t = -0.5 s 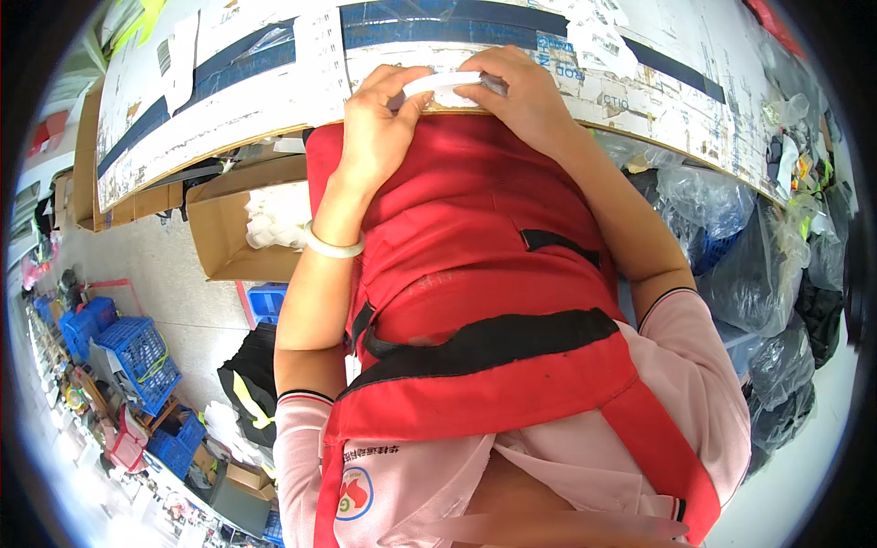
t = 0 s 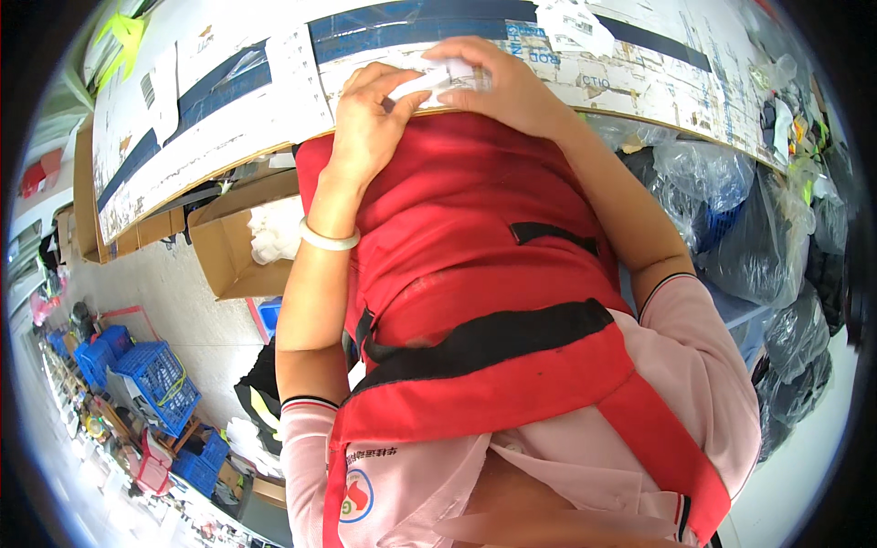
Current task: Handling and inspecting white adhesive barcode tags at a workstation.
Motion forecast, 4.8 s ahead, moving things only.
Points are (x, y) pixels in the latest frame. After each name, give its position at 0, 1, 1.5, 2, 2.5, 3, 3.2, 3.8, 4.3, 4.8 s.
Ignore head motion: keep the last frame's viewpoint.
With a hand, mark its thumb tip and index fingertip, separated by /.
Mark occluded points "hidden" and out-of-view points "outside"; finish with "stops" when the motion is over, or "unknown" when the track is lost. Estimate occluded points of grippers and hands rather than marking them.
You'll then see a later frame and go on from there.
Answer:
stack of white barcode tags: (428, 82) (429, 79) (409, 87) (394, 82) (390, 113) (398, 116) (399, 119) (403, 167) (404, 206) (414, 285)
left hand: (425, 96)/(421, 79) (423, 96)/(417, 78) (410, 102)/(403, 86) (390, 99)/(382, 81) (374, 136)/(387, 112) (385, 127)/(391, 105) (383, 132)/(393, 117) (364, 175)/(393, 148) (356, 210)/(392, 177) (360, 294)/(405, 263)
right hand: (448, 89)/(436, 57) (430, 75)/(424, 39) (434, 88)/(436, 75) (433, 82)/(417, 63) (421, 92)/(422, 123) (420, 125)/(425, 125) (423, 130)/(422, 126) (423, 165)/(409, 159) (439, 198)/(417, 201) (452, 287)/(426, 275)

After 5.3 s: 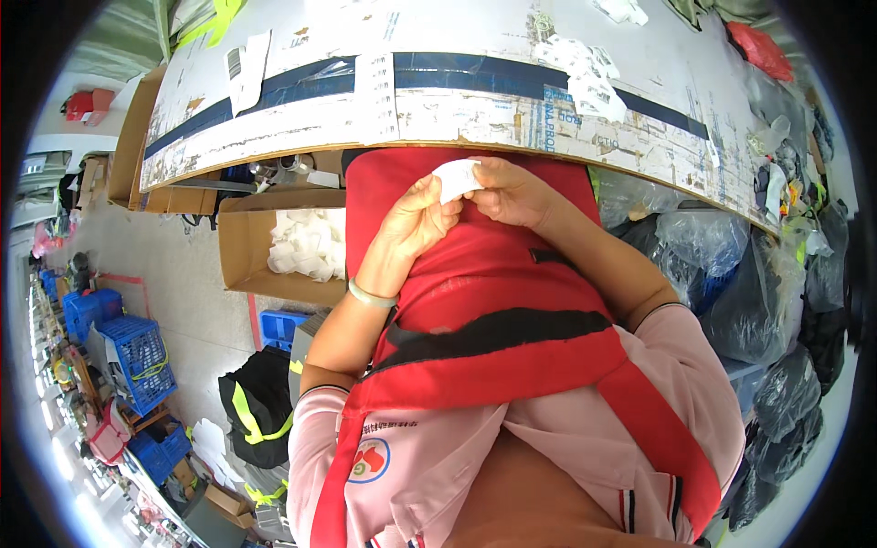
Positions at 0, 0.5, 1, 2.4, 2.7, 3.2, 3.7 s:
stack of white barcode tags: (458, 178) (462, 172) (464, 129) (466, 118) (467, 117) (465, 120) (467, 126)
left hand: (428, 180)/(460, 173) (447, 167)/(465, 165) (452, 136)/(455, 128) (445, 126)/(448, 97) (443, 128)/(450, 99) (443, 127)/(450, 101) (444, 138)/(454, 109)
right hand: (473, 166)/(458, 177) (481, 164)/(474, 171) (486, 131)/(480, 125) (488, 120)/(483, 95) (487, 129)/(475, 98) (487, 131)/(475, 104) (485, 140)/(476, 112)

